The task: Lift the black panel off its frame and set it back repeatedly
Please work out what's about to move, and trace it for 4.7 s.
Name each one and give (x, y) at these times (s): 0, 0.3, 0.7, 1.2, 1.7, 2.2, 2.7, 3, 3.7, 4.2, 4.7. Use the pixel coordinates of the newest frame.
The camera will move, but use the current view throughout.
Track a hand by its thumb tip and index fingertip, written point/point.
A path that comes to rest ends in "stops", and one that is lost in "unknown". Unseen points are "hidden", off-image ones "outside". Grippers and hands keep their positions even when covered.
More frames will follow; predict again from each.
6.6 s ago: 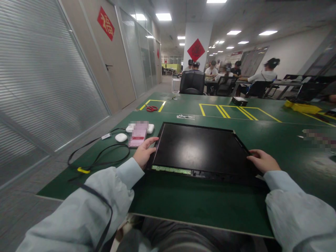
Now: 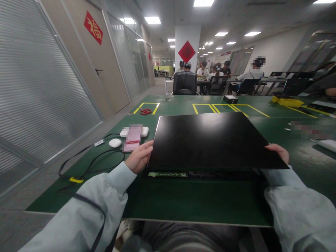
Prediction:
black flat panel: (207, 140) (198, 140) (189, 140) (192, 144) (194, 146) stops
left hand: (155, 148)/(158, 142) (151, 147)/(154, 137) (148, 145)/(149, 136) (153, 149)/(154, 140) (157, 152)/(158, 140) (157, 152)/(159, 142) (158, 152)/(160, 142) (158, 151)/(160, 142) (158, 151)/(161, 142) (158, 152)/(161, 142) (158, 154)/(157, 144)

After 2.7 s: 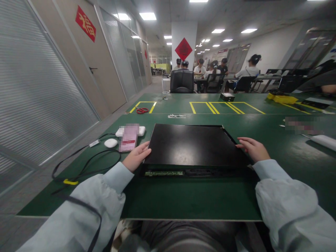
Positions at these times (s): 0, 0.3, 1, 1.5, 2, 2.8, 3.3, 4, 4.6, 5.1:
left hand: (155, 151)/(157, 141) (155, 150)/(157, 141) (155, 150)/(158, 141) (155, 151)/(158, 141) (155, 153)/(154, 143) (156, 157)/(154, 150) (156, 158)/(155, 150) (151, 155)/(154, 144) (151, 157)/(154, 146) (148, 157)/(154, 146)
right hand: (237, 140)/(236, 140) (236, 143)/(236, 142) (236, 145)/(235, 144) (236, 145)/(235, 146) stops

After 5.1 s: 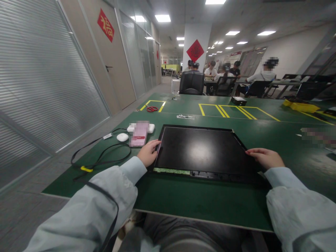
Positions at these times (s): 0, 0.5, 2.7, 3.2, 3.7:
black flat panel: (201, 149) (201, 149) (200, 147) (201, 143) (204, 138)
left hand: (156, 154)/(163, 144) (155, 153)/(161, 143) (165, 149)/(166, 137) (165, 149)/(164, 133) (162, 146)/(159, 130)
right hand: (248, 153)/(247, 153) (253, 150)/(251, 148) (245, 154)/(241, 150) (244, 150)/(242, 149) unknown

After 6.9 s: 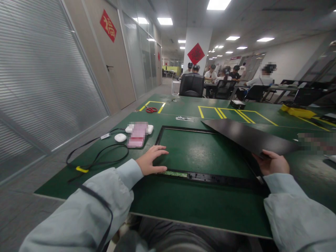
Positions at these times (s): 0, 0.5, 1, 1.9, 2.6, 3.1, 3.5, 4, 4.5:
black flat panel: hidden (232, 136) (222, 138) (202, 142) (196, 143) (197, 146) (196, 146) (193, 143) (195, 144)
left hand: (166, 170)/(169, 155) (165, 168)/(169, 154) (162, 151)/(158, 136) (153, 144)/(154, 134) (153, 145)/(154, 135) (154, 150)/(153, 139) (153, 148)/(152, 138) (152, 146)/(151, 135) (156, 149)/(154, 138)

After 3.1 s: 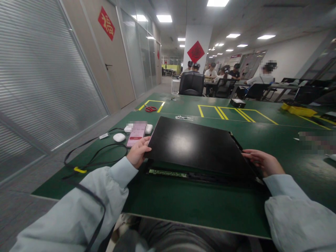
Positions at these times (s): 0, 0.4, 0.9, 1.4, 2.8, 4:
left hand: (153, 150)/(152, 139) (151, 148)/(151, 138) (151, 146)/(150, 135) (154, 149)/(152, 138) (160, 154)/(157, 144) (159, 152)/(157, 143)
right hand: (248, 154)/(244, 151) (247, 153)/(243, 151) (250, 147)/(243, 144) (253, 145)/(243, 143) (248, 150)/(243, 150) (244, 152)/(243, 152)

